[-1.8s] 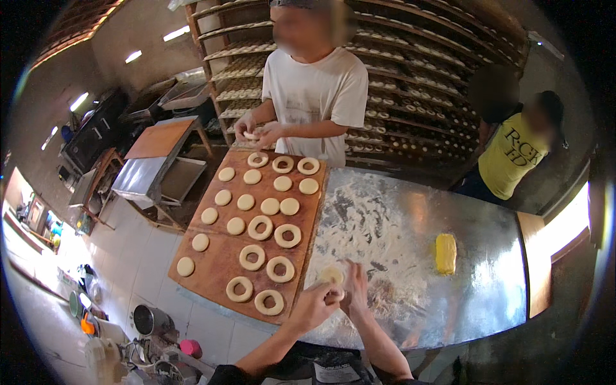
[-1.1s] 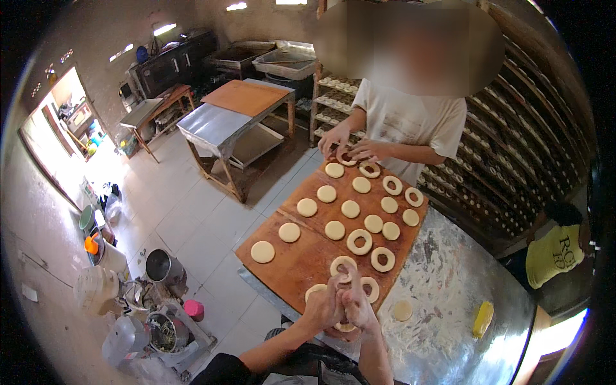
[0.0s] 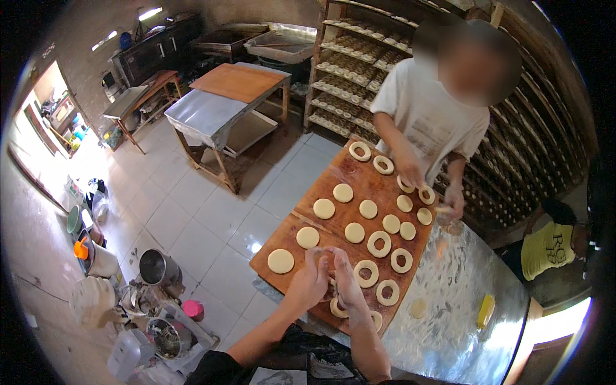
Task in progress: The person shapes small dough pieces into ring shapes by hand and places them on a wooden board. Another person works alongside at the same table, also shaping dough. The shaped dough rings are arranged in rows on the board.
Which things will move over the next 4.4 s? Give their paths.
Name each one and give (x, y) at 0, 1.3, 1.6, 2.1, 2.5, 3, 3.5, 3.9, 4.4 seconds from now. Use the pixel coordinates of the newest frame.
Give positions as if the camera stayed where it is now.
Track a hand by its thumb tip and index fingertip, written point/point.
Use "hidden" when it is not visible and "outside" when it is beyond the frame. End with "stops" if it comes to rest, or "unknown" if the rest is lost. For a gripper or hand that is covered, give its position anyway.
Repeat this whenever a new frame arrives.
dough piece shaped into a ring: (330, 279) (317, 288) stops
dough piece shaped into a ring: (354, 232) (396, 293) (424, 331) (439, 326) (436, 320) (396, 317) (325, 290) (319, 272) (289, 267)
dough piece shaped into a ring: (281, 261) (356, 280) (429, 293) stops
left hand: (325, 259)/(318, 247) (352, 285)/(353, 274) (427, 291)/(429, 283) (430, 328)/(425, 320) (423, 317)/(432, 306) (393, 305)/(390, 290) (325, 274)/(324, 269) (310, 258)/(307, 255) (280, 240)/(262, 230)
right hand: (339, 252)/(330, 250) (390, 290)/(396, 278) (423, 329)/(428, 319) (433, 326)/(440, 316) (426, 313)/(439, 291) (408, 299)/(393, 274) (319, 276)/(321, 258) (312, 266)/(311, 244) (299, 237)/(315, 220)

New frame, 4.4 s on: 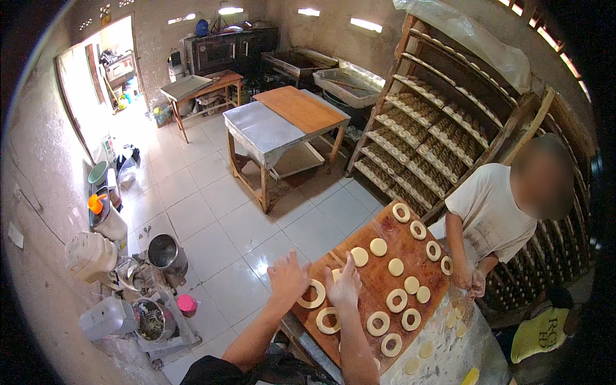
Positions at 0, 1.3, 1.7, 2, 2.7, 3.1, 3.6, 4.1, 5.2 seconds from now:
dough piece shaped into a ring: (336, 276) (420, 353) (410, 376) (420, 381) stops
dough piece shaped into a ring: (358, 257) (439, 370) (436, 370) (447, 377) (430, 358) (400, 346) (385, 325) (350, 303) (357, 301)
left hand: (309, 267)/(295, 254) (415, 359)/(421, 351) (420, 373)/(427, 364) (439, 380)/(439, 373) (420, 357)/(421, 353) (403, 337)/(400, 331) (387, 315)/(384, 313) (359, 279)/(353, 261) (396, 350)/(399, 343)
right hand: (328, 269)/(344, 259) (433, 369)/(439, 361) (434, 367)/(443, 363) (437, 378)/(448, 373) (436, 362)/(429, 351) (430, 350)/(419, 332) (400, 322)/(395, 308) (376, 288)/(404, 278) (401, 363)/(408, 360)

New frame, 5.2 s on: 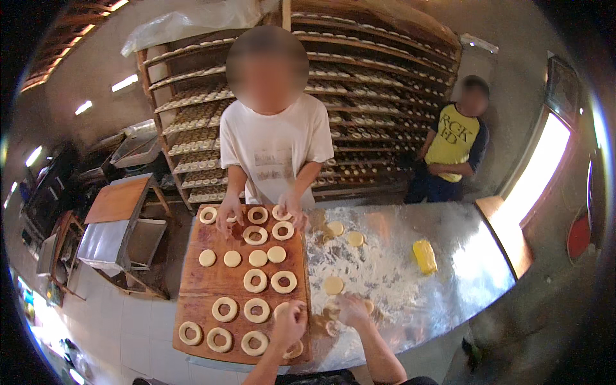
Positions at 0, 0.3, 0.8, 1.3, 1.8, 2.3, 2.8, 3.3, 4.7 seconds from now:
dough piece shaped into a ring: (333, 311) (349, 312) (361, 310) (352, 311) (284, 316) (221, 301) (194, 306) stops
dough piece shaped into a ring: (232, 258) (232, 258) (232, 258) (232, 258) (232, 258) (232, 258) (232, 258) (235, 259) (379, 276)
left hand: (303, 313)/(300, 306) (345, 317)/(339, 311) (354, 306)/(350, 293) (345, 308)/(341, 300) (281, 303)/(278, 301) (220, 294)/(218, 290) (198, 302)/(184, 292) (211, 272)/(202, 264) (375, 283)/(368, 276)
right hand: (337, 309)/(342, 301) (350, 316)/(354, 303) (370, 301)/(352, 292) (366, 286)/(343, 289) (317, 286)/(291, 287) (235, 286)/(226, 281) (201, 299)/(210, 275) (243, 259)/(246, 247) (373, 278)/(377, 265)

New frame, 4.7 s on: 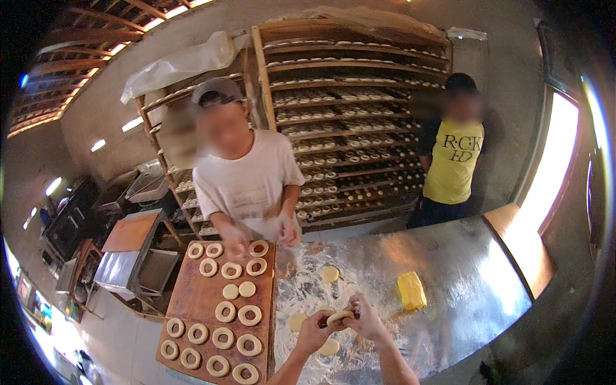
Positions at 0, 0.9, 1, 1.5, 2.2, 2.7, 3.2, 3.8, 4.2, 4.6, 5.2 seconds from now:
dough piece shaped into a ring: (329, 346) (329, 346) (329, 346) (329, 346) (329, 346) (329, 346) (321, 348) (320, 337) (301, 343) (240, 335) (186, 309)
dough piece shaped into a ring: (340, 317) (317, 342) (303, 341) (234, 330) (209, 311) (208, 310) stops
left hand: (340, 322)/(336, 315) (301, 330)/(303, 328) (296, 329)/(297, 330) (237, 319)/(238, 318) (209, 295)/(202, 290) (209, 309)/(206, 296) (315, 351)/(312, 347) (314, 337)/(308, 325) (295, 339)/(287, 328) (233, 327)/(233, 323) (191, 307)/(191, 305)
right hand: (342, 317)/(348, 303) (328, 316)/(311, 316) (326, 314)/(305, 315) (245, 317)/(249, 306) (218, 293)/(228, 276) (244, 320)/(250, 303) (331, 352)/(335, 342) (324, 340)/(324, 323) (302, 333)/(291, 327) (244, 333)/(242, 316) (195, 294)/(196, 293)

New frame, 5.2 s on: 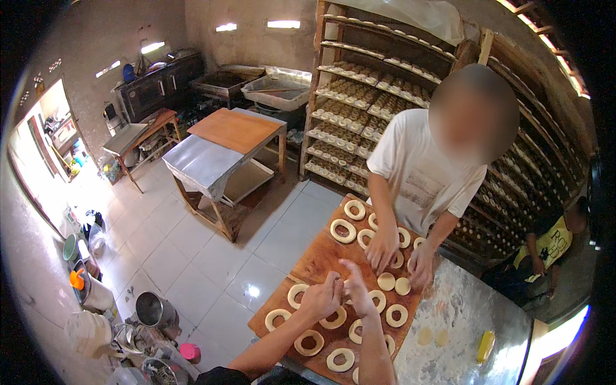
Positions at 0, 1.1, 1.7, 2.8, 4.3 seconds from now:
dough piece shaped into a ring: (424, 336) (424, 336) (422, 334) (457, 353) (408, 290)
dough piece shaped into a ring: (344, 289) (319, 266) stops
left hand: (339, 282)/(335, 276) (313, 276)/(306, 248) (371, 299)/(373, 288) (444, 349)/(444, 336) (408, 277)/(399, 267)
right hand: (359, 273)/(347, 265) (320, 273)/(330, 245) (417, 332)/(426, 327) (458, 341)/(453, 331) (414, 281)/(432, 282)

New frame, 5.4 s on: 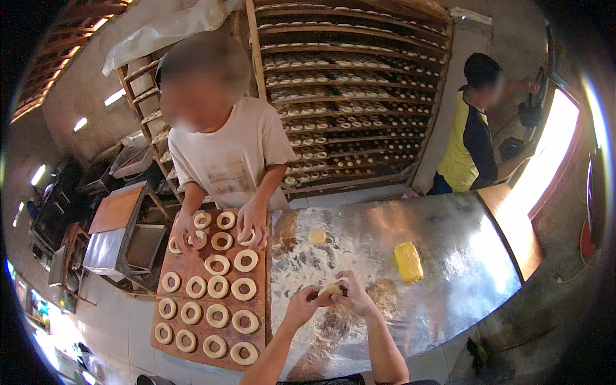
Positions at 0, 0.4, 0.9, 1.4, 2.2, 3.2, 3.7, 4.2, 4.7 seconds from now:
dough piece shaped into a ring: (330, 291) (327, 293) (303, 303) (239, 288) (204, 260) (193, 264) stops
left hand: (326, 295)/(322, 292) (320, 297)/(318, 281) (289, 295)/(283, 287) (231, 283)/(234, 283) (196, 249)/(201, 250) (175, 291)/(177, 281) (176, 296)/(179, 284) (185, 309)/(187, 298) (188, 354)/(189, 344)
right hand: (331, 297)/(337, 278) (327, 286)/(331, 270) (307, 282)/(291, 281) (244, 271)/(241, 271) (211, 244)/(212, 245) (189, 295)/(183, 285) (187, 301)/(183, 290) (249, 311)/(245, 300) (268, 330)/(264, 322)

